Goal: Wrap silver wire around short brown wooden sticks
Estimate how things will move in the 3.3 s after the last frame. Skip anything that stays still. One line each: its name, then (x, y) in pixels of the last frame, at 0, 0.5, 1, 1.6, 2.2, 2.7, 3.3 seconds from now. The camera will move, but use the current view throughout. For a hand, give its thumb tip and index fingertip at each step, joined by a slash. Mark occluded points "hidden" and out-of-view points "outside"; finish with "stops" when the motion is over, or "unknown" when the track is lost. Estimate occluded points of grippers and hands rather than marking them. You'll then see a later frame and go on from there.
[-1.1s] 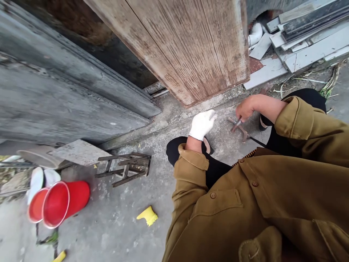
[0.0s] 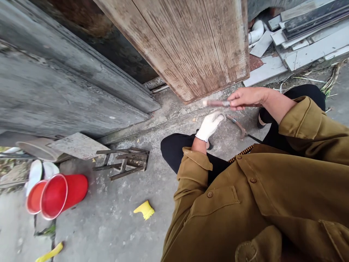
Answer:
short brown wooden stick wrapped with silver wire: (225, 103) (236, 123) (230, 97) (234, 128) (237, 127) (229, 87) (228, 94)
right hand: (229, 110)/(233, 113) (239, 122)/(243, 121) (234, 101)/(239, 103) (238, 125)/(243, 125) (242, 124)/(245, 125) (230, 94)/(233, 98) (230, 104)/(233, 108)

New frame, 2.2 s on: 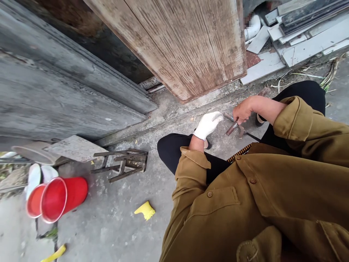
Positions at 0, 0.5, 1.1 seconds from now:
short brown wooden stick wrapped with silver wire: (234, 126) (225, 86) (224, 93)
right hand: (240, 123)/(243, 124) (226, 93)/(229, 97) (226, 103)/(230, 107)

